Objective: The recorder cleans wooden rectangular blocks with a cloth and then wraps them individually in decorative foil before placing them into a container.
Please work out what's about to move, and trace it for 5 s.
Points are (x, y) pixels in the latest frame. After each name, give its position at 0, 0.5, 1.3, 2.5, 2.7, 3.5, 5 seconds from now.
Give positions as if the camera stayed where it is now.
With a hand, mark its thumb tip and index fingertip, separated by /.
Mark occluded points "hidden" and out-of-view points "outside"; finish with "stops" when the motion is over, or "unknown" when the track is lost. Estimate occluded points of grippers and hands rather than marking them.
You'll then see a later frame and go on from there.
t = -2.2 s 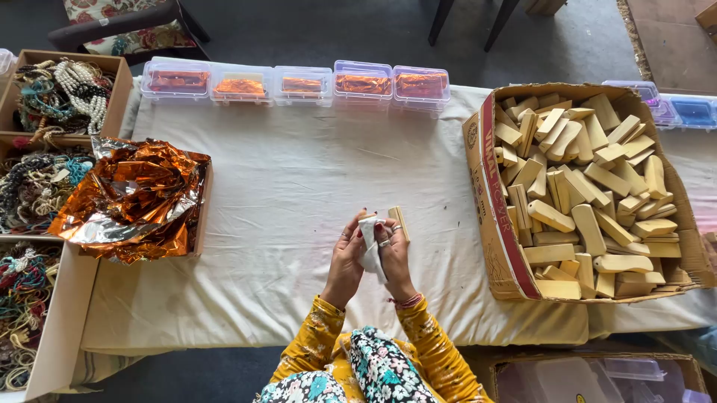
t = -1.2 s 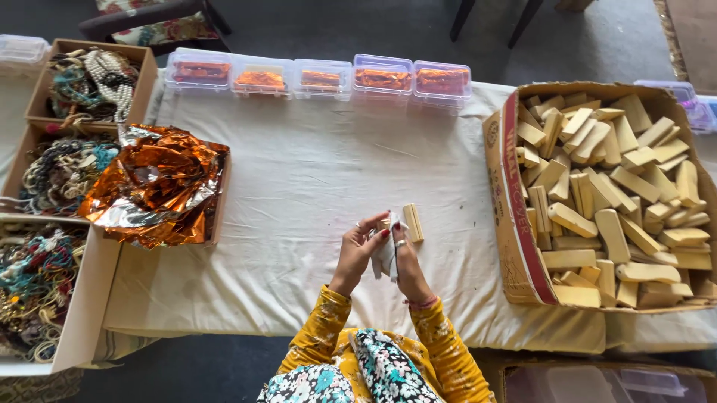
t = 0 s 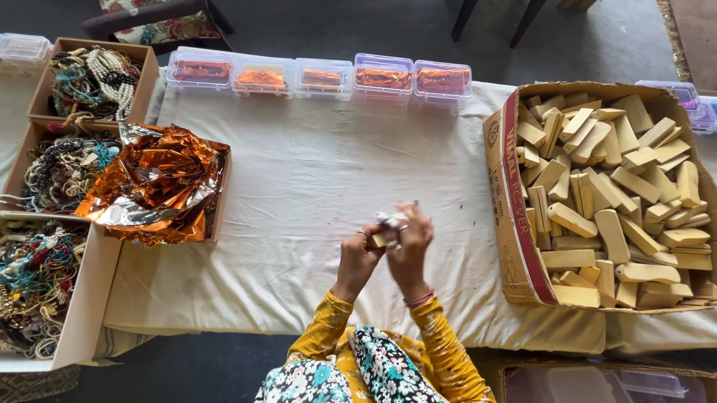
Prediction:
pale wooden block: (380, 238) (389, 220) hidden hidden (354, 220) (386, 249) (366, 208)
white cloth: (390, 227) (366, 233) (368, 225) (364, 221) (354, 240) (398, 223) (365, 224)
left hand: (387, 244)/(383, 229) (369, 234)/(365, 226) (339, 225)/(359, 221) (359, 233)/(375, 223) (345, 228)/(351, 210) (398, 263)/(390, 234) (360, 234)/(369, 218)
right hand: (390, 226)/(390, 217) (369, 251)/(360, 233) (360, 252)/(354, 229) (370, 231)/(377, 199) (359, 260)/(361, 225) (401, 224)/(398, 213) (364, 246)/(364, 213)

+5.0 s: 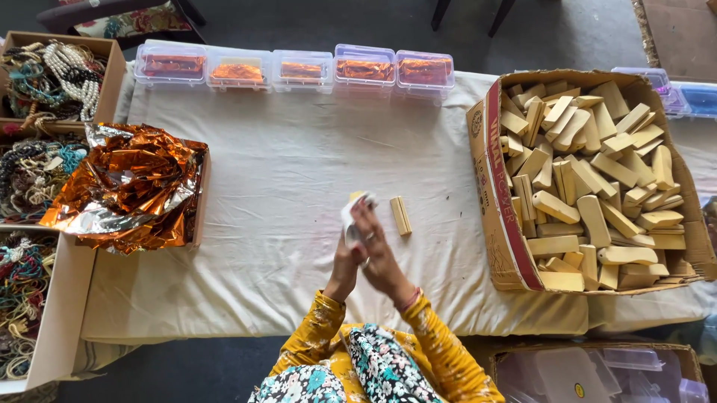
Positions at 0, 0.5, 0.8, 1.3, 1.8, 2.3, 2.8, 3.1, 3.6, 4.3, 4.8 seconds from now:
pale wooden block: (355, 204) (356, 205) (356, 206) (357, 208) (387, 233) (374, 232) (362, 230) (371, 232) (344, 220) hidden hidden
white cloth: (355, 221) (372, 201) (356, 214) (359, 219) (388, 204) (353, 221) (365, 201) (373, 206) (353, 245) (377, 212) (389, 212)
left hand: (350, 230)/(358, 214) (362, 232)/(376, 222) (349, 224)/(365, 212) (344, 228)/(365, 229) (383, 244)/(387, 235) (343, 233)/(355, 228) (351, 233)/(364, 225) (353, 229)/(372, 222) (335, 227)/(337, 209) (361, 234)/(374, 220) (370, 237)/(379, 223)
right hand: (355, 243)/(354, 210) (378, 215)/(368, 192) (361, 245)/(355, 220) (368, 236)/(365, 216) (404, 200)/(393, 203) (358, 239)/(350, 224) (363, 228)/(363, 199) (388, 202)/(378, 189) (365, 250)/(362, 231) (381, 228)/(383, 200) (394, 227)/(401, 194)

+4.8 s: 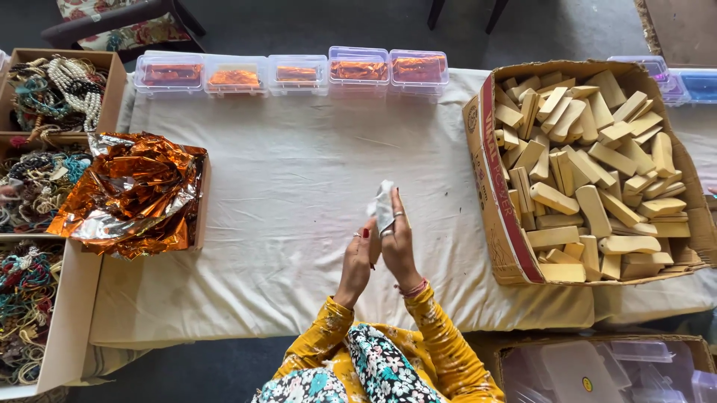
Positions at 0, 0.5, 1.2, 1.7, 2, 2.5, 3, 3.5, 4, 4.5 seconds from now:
pale wooden block: hidden (369, 230) (367, 234) (348, 227) (359, 221) (355, 228) (351, 233) (341, 249) (341, 245) (341, 235)
pale wooden block: (399, 211) (399, 211) (399, 211) (399, 211) (399, 211) (399, 211) (399, 211) (399, 211) (363, 224) (351, 234)
white cloth: (383, 206) (368, 206) (381, 235) (373, 237) (367, 235) (370, 260) (369, 259) (438, 225) (434, 230) (434, 230)
left hand: (365, 232)/(374, 218) (356, 229)/(361, 207) (368, 233)/(368, 220) (358, 233)/(353, 220) (355, 231)/(357, 223) (354, 224)/(348, 205) (352, 227)/(344, 211) (347, 239)/(342, 234) (339, 236)/(339, 227) (350, 230)/(350, 224)
right hand: (389, 221)/(394, 188) (387, 222)/(376, 212) (387, 237)/(379, 228) (376, 246)/(373, 220) (359, 247)/(354, 228) (376, 237)/(360, 247) (371, 249)/(369, 237) (409, 235)/(429, 211) (367, 243)/(371, 227) (356, 257)/(357, 239)

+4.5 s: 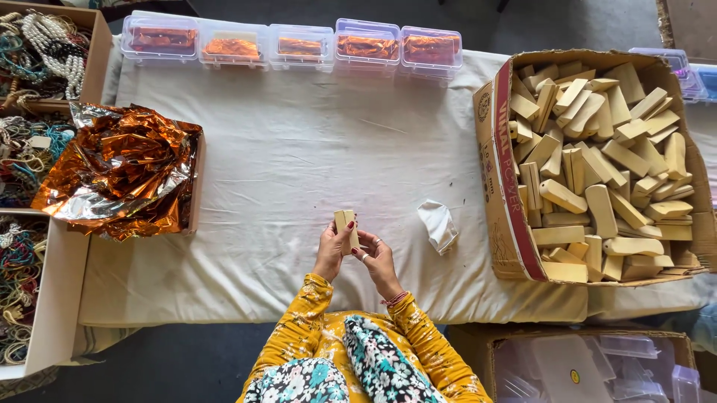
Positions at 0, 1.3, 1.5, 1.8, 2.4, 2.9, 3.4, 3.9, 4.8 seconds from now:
pale wooden block: (341, 227) (282, 205) (281, 207) (269, 222) stops
pale wooden block: (352, 228) (291, 206) (289, 208) (283, 223) stops
white cloth: (437, 225) (437, 225) (437, 225) (437, 225) (437, 225) (428, 221) (347, 240) (386, 234) (354, 212)
clear plastic box with hinged lid: hidden (529, 388) outside (476, 284) (389, 193) (361, 222) (368, 222) (366, 225) (387, 233)
left hand: (350, 223)/(349, 216) (292, 212)/(274, 195) (292, 214)/(271, 197) (315, 213)/(271, 197) (304, 232)/(304, 217) (342, 240)/(342, 235) (336, 236)/(345, 235) (339, 235)/(346, 232) (353, 237)/(350, 220)
right hand: (355, 250)/(356, 232) (519, 389)/outside (536, 395)/outside (503, 305)/(519, 305) (409, 239)/(404, 231) (430, 237)/(447, 219) (352, 266)/(347, 253) (374, 247)/(376, 248) (370, 237)/(359, 225)

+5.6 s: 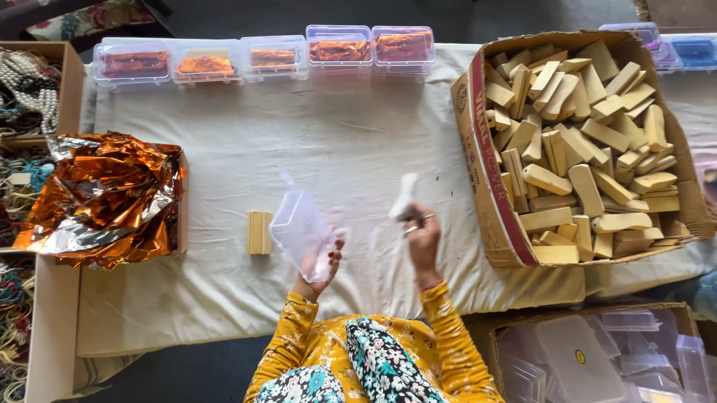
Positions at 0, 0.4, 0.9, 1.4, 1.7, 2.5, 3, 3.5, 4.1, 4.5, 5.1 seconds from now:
pale wooden block: (254, 233) (254, 233) (254, 233) (254, 233) (254, 233) (253, 220) (240, 226) stops
white cloth: (403, 197) (356, 200) (366, 216) (351, 278) (378, 249) (439, 208) stops
clear plastic box with hinged lid: (303, 232) (347, 259) (334, 222) (343, 210) (343, 211) (339, 199) (377, 149) stops
left hand: (318, 236)/(329, 228) (356, 256)/(364, 262) (325, 239)/(321, 228) (312, 215)/(303, 209) (317, 214)/(305, 212) (277, 227)/(246, 206) (158, 184)/(139, 175) (106, 193)/(105, 198) (114, 187)/(111, 194) (170, 202)/(167, 204) (197, 211)/(182, 207)
right hand: (410, 221)/(409, 205) (370, 223)/(365, 209) (370, 233)/(360, 221) (364, 279)/(358, 281) (389, 261)/(383, 257) (365, 225)/(363, 215) (386, 189)/(387, 183) (391, 199)/(393, 183) (412, 225)/(415, 210) (396, 238)/(399, 224) (317, 236)/(311, 226)

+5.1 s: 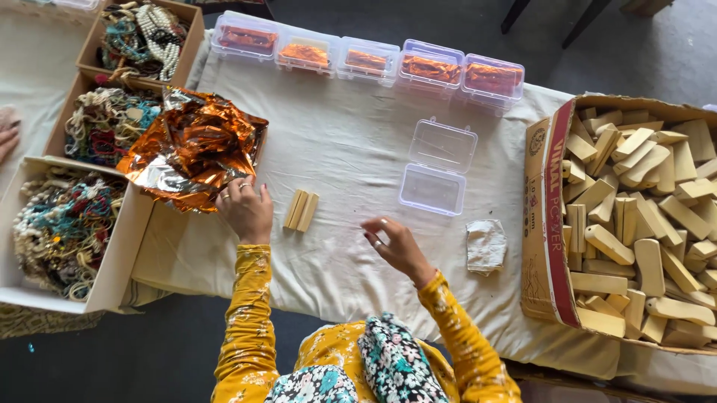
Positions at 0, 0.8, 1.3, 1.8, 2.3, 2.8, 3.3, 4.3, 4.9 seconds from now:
orange and silver foil sheet: hidden (199, 152) (211, 144) (209, 140) (295, 185) (386, 218) (398, 228) (382, 234) (376, 228)
left hand: (263, 185)/(252, 178) (230, 178)/(213, 164) (199, 154)/(182, 138) (218, 161)/(201, 152) (209, 152)/(186, 130) (356, 239)/(335, 215) (390, 235)/(379, 228) (363, 232)/(358, 243) (383, 254)/(381, 251)
right hand: (367, 236)/(364, 225) (211, 160)/(205, 154) (228, 149)/(227, 145) (243, 147)/(239, 143) (359, 181)/(356, 170) (421, 248)/(421, 239) (394, 274)/(402, 272) (405, 270)/(401, 265) (409, 279)/(402, 267)

